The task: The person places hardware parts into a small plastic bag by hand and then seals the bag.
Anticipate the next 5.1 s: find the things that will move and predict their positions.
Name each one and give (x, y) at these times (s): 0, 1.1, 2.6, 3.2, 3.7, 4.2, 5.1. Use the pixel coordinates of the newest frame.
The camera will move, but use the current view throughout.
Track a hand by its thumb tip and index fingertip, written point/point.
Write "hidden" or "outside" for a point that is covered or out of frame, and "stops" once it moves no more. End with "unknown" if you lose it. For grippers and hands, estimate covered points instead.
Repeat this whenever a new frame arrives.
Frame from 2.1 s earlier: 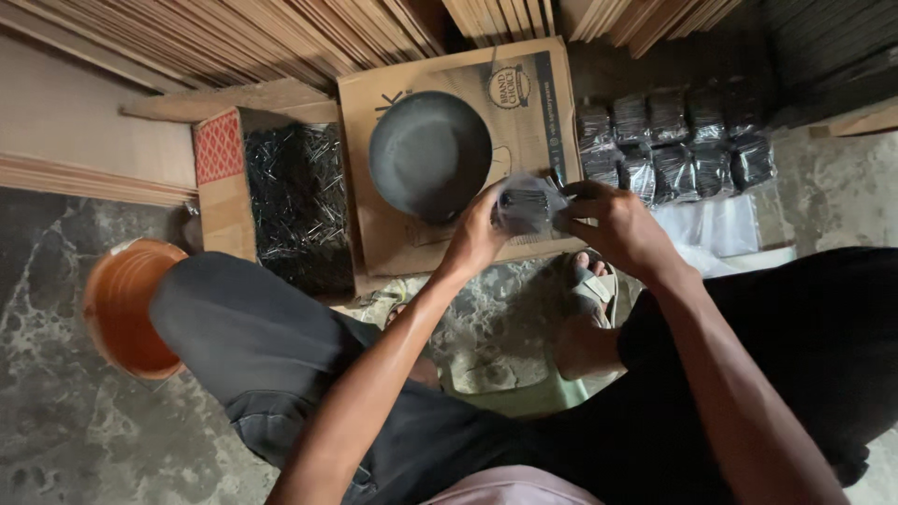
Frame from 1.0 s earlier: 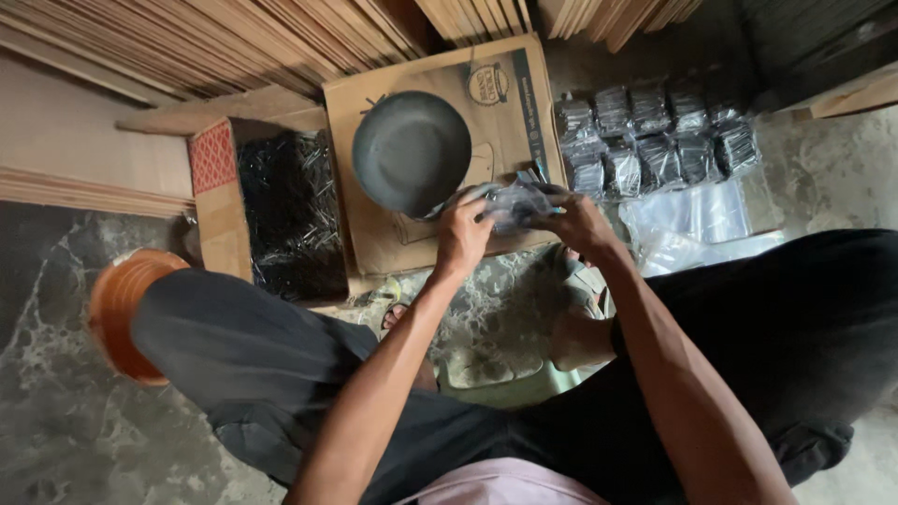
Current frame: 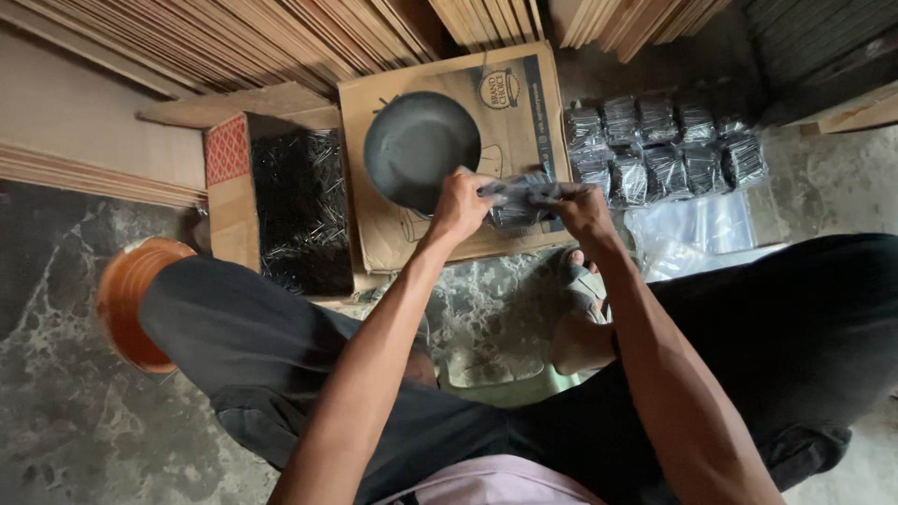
left hand: (503, 200)/(503, 186) (483, 205)/(489, 212) (494, 209)/(502, 207) (492, 212)/(506, 211) (496, 222)/(490, 215) (492, 214)/(506, 204) (495, 211)/(500, 209)
right hand: (531, 201)/(532, 206) (544, 197)/(534, 190) (537, 210)/(536, 200) (539, 204)/(532, 196) (537, 222)/(531, 208) (536, 222)/(536, 203) (544, 217)/(543, 217)

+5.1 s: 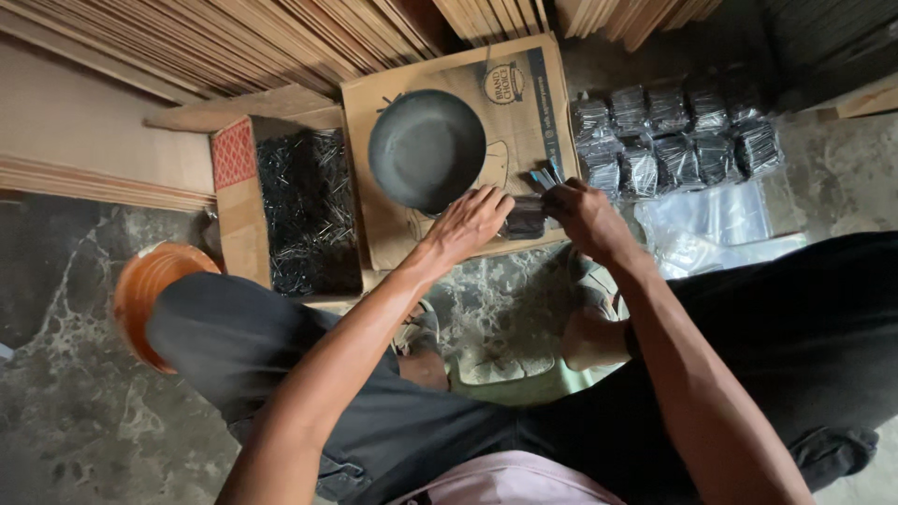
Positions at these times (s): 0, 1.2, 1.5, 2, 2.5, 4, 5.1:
small clear plastic bag of dark nails: (523, 219) (528, 217) (526, 218) (520, 225) (513, 223) (505, 230) (507, 227)
small blue and metal stapler: (544, 178) (550, 182) (550, 184) (601, 169) (539, 199) (511, 222) hidden
left hand: (498, 211)/(503, 208) (498, 217)/(499, 218) (496, 216)/(500, 216) (495, 220)/(497, 220) (491, 219)/(495, 216) (496, 242)/(494, 221) (499, 234)/(500, 210)
right hand: (549, 214)/(547, 215) (542, 204)/(559, 181) (557, 204)/(553, 186) (577, 174)/(571, 181) (525, 219)/(544, 210) (514, 240)/(512, 222) (512, 231)/(523, 227)

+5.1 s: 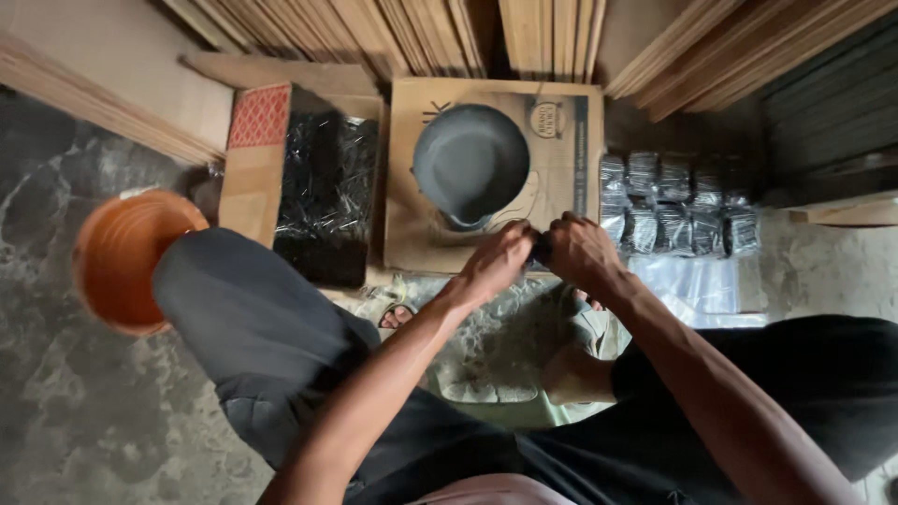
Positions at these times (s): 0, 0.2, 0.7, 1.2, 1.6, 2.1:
small clear plastic bag of dark nails: (539, 250) (538, 244) (539, 249) (559, 246) (560, 251) (568, 248)
small blue and metal stapler: hidden hidden (546, 238) (602, 226) (597, 237) (595, 234)
left hand: (530, 254)/(536, 232) (527, 260)/(540, 224) (530, 264)/(538, 234) (552, 252)/(555, 236) (551, 246)/(553, 241) (560, 245)/(563, 234)
right hand: (545, 254)/(555, 253) (545, 254)/(557, 252) (554, 247)/(560, 249) (572, 249)/(601, 240) (575, 255)/(590, 244) (578, 256)/(598, 253)

